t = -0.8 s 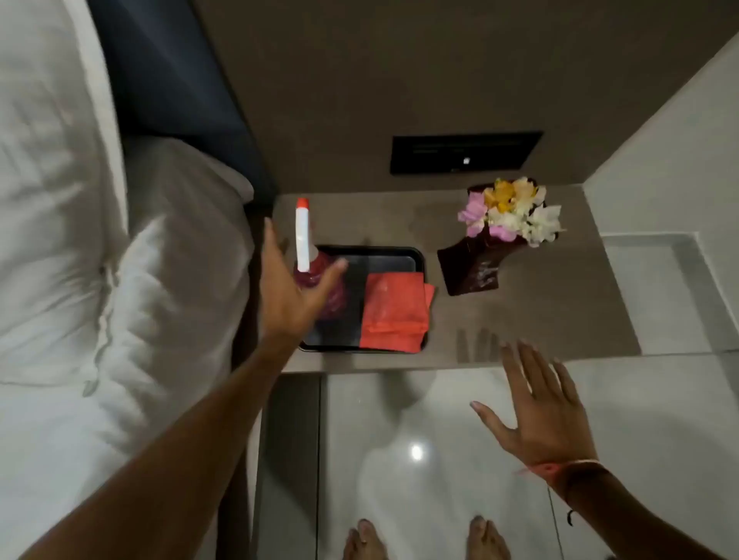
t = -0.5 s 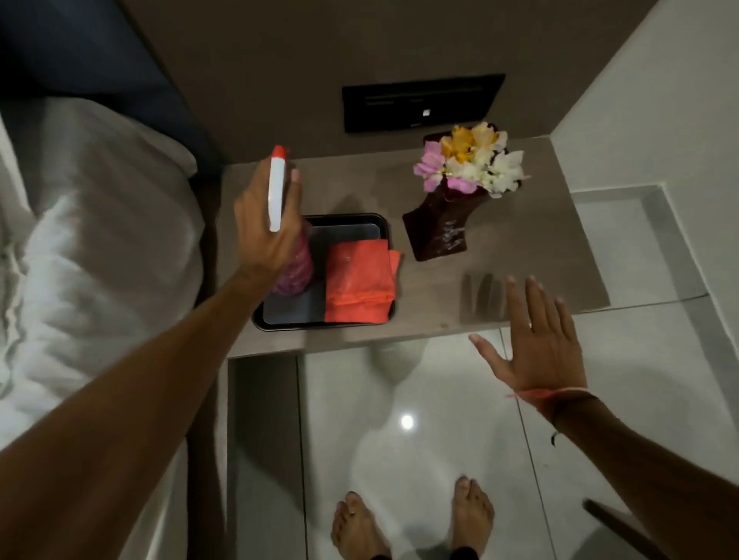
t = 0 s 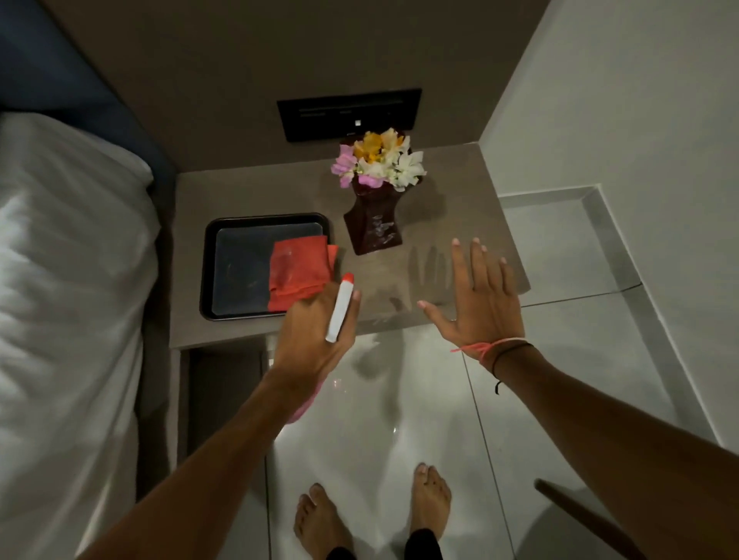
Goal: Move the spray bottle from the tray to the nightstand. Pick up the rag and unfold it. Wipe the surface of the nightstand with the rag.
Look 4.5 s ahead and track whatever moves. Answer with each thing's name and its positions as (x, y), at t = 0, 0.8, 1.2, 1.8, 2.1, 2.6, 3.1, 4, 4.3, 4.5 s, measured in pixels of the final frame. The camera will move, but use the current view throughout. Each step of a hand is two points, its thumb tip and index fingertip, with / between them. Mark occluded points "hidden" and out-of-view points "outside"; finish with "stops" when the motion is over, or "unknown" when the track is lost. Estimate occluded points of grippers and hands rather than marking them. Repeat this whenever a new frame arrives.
pink spray bottle: (318, 360) (246, 331) (198, 243) (178, 214) stops
red folded rag: (300, 270) (300, 270) (300, 270) (304, 275) (307, 275) (385, 306) (426, 310) (394, 220) (378, 224) (383, 261)
dark vase with flowers: (375, 199) (375, 199) (375, 199) (375, 199) (375, 199) (375, 199) (375, 199) (370, 179) (375, 180) (373, 184)
left hand: (355, 301)/(348, 313) (261, 241)/(265, 259) (186, 171)/(194, 192) (210, 246)/(169, 225) (235, 329)/(223, 320) (382, 289)/(370, 289) (424, 299)/(408, 274) (402, 146)/(401, 103) stops
right hand: (424, 302)/(461, 248) (386, 333)/(418, 280) (314, 292)/(343, 261) (296, 276)/(318, 279) (317, 281)/(323, 271) (387, 324)/(386, 303) (429, 313)/(416, 296) (387, 252)/(405, 235) (358, 247)/(368, 210) (362, 283)/(373, 246)

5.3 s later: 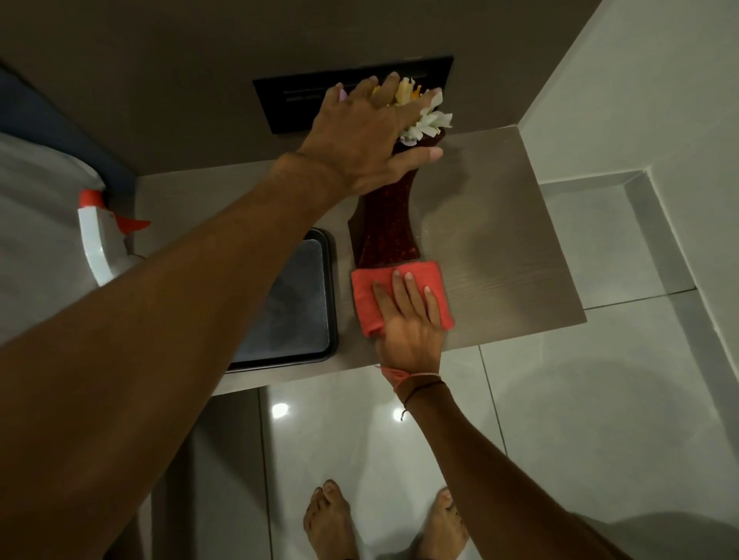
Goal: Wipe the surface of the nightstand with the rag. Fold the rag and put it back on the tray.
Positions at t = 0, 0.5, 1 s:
red folded rag: (401, 298) (396, 269) (430, 336)
dark vase with flowers: (389, 194) (389, 193) (392, 217)
left hand: (434, 153)/(429, 87) (433, 152)/(428, 86) (439, 214)/(442, 141)
right hand: (373, 319)/(383, 279) (370, 298)/(383, 253) (426, 350)/(441, 315)

